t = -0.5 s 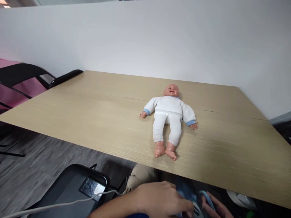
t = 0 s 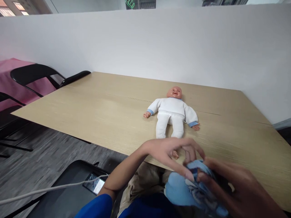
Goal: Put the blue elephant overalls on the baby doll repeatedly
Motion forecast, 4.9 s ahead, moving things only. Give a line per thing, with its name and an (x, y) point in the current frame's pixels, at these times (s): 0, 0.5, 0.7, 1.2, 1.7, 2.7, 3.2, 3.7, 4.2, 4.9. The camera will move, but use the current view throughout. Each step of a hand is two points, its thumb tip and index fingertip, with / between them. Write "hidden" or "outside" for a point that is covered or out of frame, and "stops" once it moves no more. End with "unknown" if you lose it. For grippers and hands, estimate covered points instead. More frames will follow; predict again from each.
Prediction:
blue elephant overalls: (193, 189) (170, 135) (168, 127) (189, 123) (181, 114) (177, 114) (177, 115) (178, 118) (172, 140) (165, 139)
left hand: (191, 187)/(203, 162) (172, 83)/(168, 95) (173, 77)/(165, 87) (186, 109)/(182, 102) (179, 107)/(174, 101) unknown

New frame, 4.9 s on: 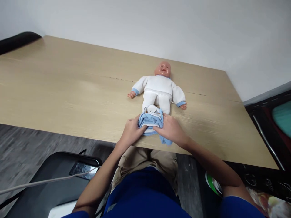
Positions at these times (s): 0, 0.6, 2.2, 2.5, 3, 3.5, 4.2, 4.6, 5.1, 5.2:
blue elephant overalls: (152, 123) (151, 126) (163, 120) (164, 118) (168, 115) (167, 114) (166, 112) (165, 110) (165, 125) (164, 126)
left hand: (146, 124)/(146, 121) (143, 129)/(142, 127) (164, 116)/(158, 108) (160, 116)/(168, 107) (167, 113)/(168, 110) (160, 119)/(159, 114) (164, 115)/(162, 114) (170, 112)/(163, 111) (164, 123)/(168, 120) (162, 124)/(167, 121)
right hand: (154, 125)/(154, 119) (153, 129)/(155, 123) (171, 108)/(172, 108) (171, 109)/(173, 108) (176, 106)/(167, 104) (178, 107)/(172, 111) (176, 110)/(167, 112) (173, 106)/(174, 105) (164, 129)/(166, 125) (165, 132)/(169, 130)

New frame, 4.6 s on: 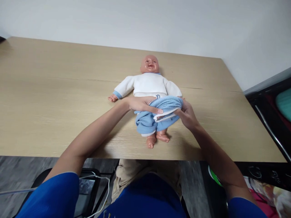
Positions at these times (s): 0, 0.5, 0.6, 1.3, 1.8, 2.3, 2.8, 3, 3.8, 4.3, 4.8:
blue elephant overalls: (158, 115) (161, 132) (160, 132) (162, 135) (162, 132) (163, 125) (156, 124) (155, 118) (149, 114) (148, 108) (149, 108)
baby doll in white clothes: (151, 94) (151, 94) (151, 94) (151, 94) (151, 94) (151, 94) (151, 94) (151, 94) (148, 100) stops
left hand: (164, 118)/(157, 116) (159, 129)/(164, 124) (157, 130)/(163, 125) (157, 131)/(165, 119) (162, 130)/(167, 118) (161, 126)/(166, 119) (148, 127)/(149, 116) (146, 115)/(147, 109) (138, 100)/(138, 99) (144, 90)/(138, 91) (137, 91)/(138, 95)
right hand: (168, 109)/(169, 107) (159, 138)/(162, 131) (162, 140)/(166, 136) (168, 143)/(171, 137) (171, 137)/(170, 131) (170, 130)/(179, 122) (169, 128)/(172, 123) (168, 111)/(171, 109) (162, 106)/(163, 107) (159, 91)/(163, 95) (166, 90)/(164, 95)

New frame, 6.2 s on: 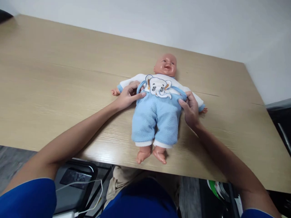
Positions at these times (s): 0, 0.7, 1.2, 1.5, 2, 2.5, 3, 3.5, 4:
blue elephant overalls: (157, 110) (158, 107) (157, 103) (155, 106) (154, 108) (155, 108) (153, 109) (153, 108) (154, 104)
right hand: (178, 98)/(181, 100) (177, 97)/(177, 100) (178, 95)/(177, 95) (175, 96)/(176, 96) (174, 97)/(177, 100) (175, 98)/(178, 100) (173, 95)/(176, 98) (171, 97)/(178, 104) (175, 94)/(172, 97)

